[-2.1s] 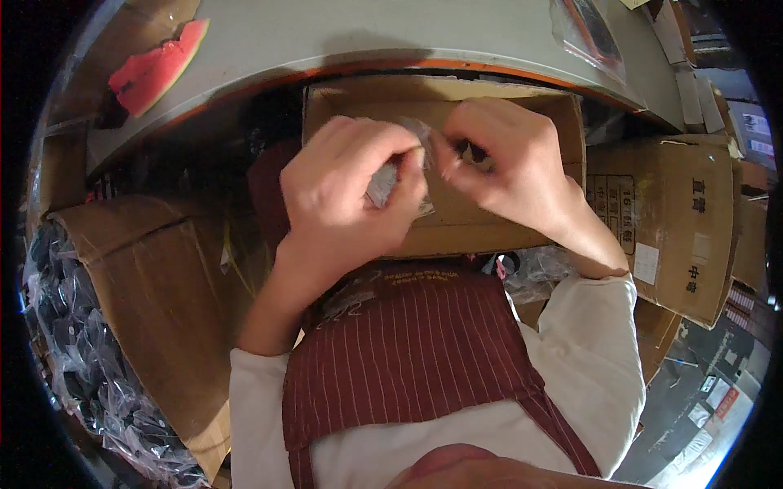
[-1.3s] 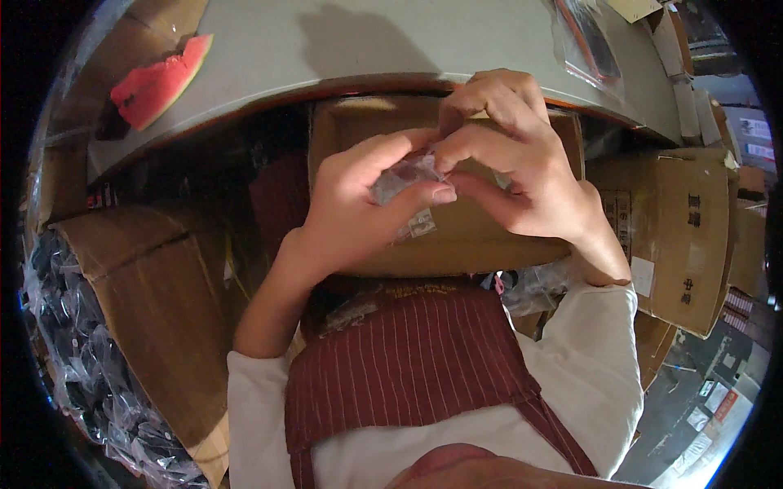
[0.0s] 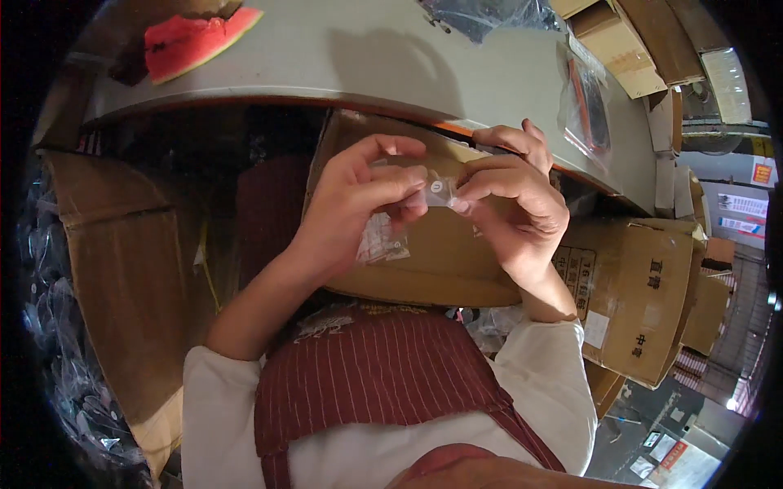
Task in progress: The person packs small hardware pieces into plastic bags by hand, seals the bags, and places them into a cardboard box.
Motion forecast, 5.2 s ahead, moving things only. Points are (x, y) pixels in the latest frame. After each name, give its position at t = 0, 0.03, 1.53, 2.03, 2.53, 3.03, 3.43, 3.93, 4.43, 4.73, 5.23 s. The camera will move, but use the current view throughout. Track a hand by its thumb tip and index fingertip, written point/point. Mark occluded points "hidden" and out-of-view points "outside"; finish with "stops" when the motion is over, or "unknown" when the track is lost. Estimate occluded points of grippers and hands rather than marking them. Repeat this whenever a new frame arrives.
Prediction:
small clear zip bag: (433, 191) (434, 190) (404, 166) (399, 158) (404, 157) (405, 155) (403, 138) (385, 159) (373, 175) (348, 178) (342, 172)
bunch of small black screws: hidden hidden hidden (441, 58) (438, 58) (434, 65) (414, 125) (386, 157) hidden hidden hidden
left hand: (416, 178)/(421, 153) (416, 177)/(421, 152) (439, 175)/(411, 172) (439, 167)/(404, 165) (437, 169)/(410, 166) (440, 167)/(412, 166) (434, 153)/(419, 158) (436, 177)/(406, 178) (416, 187)/(391, 182) (385, 181)/(351, 191) (375, 175)/(341, 186)
right hand: (462, 201)/(463, 199) (464, 200)/(465, 200) (388, 130)/(430, 41) (492, 69)/(464, 30) (474, 67)/(455, 41) (464, 69)/(442, 46) (451, 122)/(423, 107) (476, 167)/(457, 153) (401, 233)/(398, 227) (378, 181)/(386, 170) (361, 196)/(359, 182)

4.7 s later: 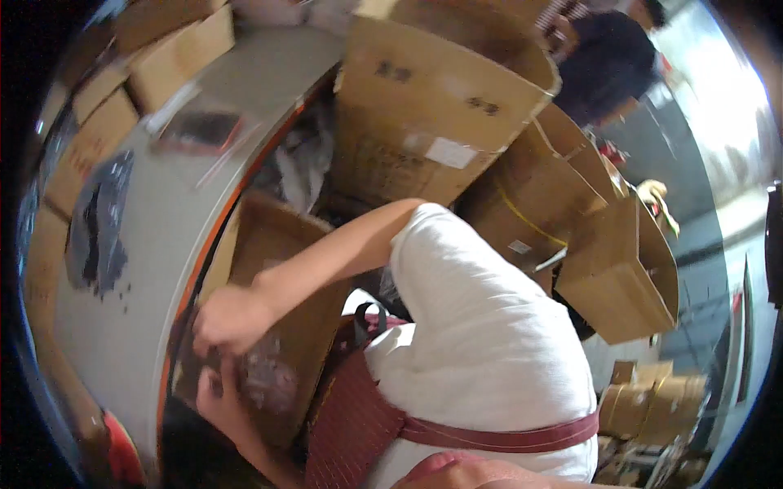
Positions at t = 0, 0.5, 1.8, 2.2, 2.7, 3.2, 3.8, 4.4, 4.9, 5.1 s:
small clear zip bag: (217, 385) (215, 384) (234, 380) (241, 374) (210, 387) (217, 388) (216, 378) (206, 377) (212, 371) (221, 364)
tiny clear hardware packet: hidden (228, 351) (240, 339) (215, 359) (205, 372) hidden hidden hidden hidden hidden
left hand: (224, 358)/(228, 383) (222, 360)/(226, 387) (240, 354)/(238, 374) (259, 355)/(244, 354) (211, 378)/(206, 368) (207, 387)/(211, 390) (199, 379)/(203, 377) (201, 381)/(201, 378) (207, 380)/(208, 382) (210, 380)/(214, 383)
right hand: (227, 359)/(220, 349) (254, 357)/(243, 353) (223, 343)/(218, 337) (242, 370)/(226, 379) (221, 379)/(211, 367) (221, 387)/(208, 376) (219, 378)/(218, 366) (206, 368)/(214, 359) (228, 378)/(213, 364) (235, 385)/(221, 372)

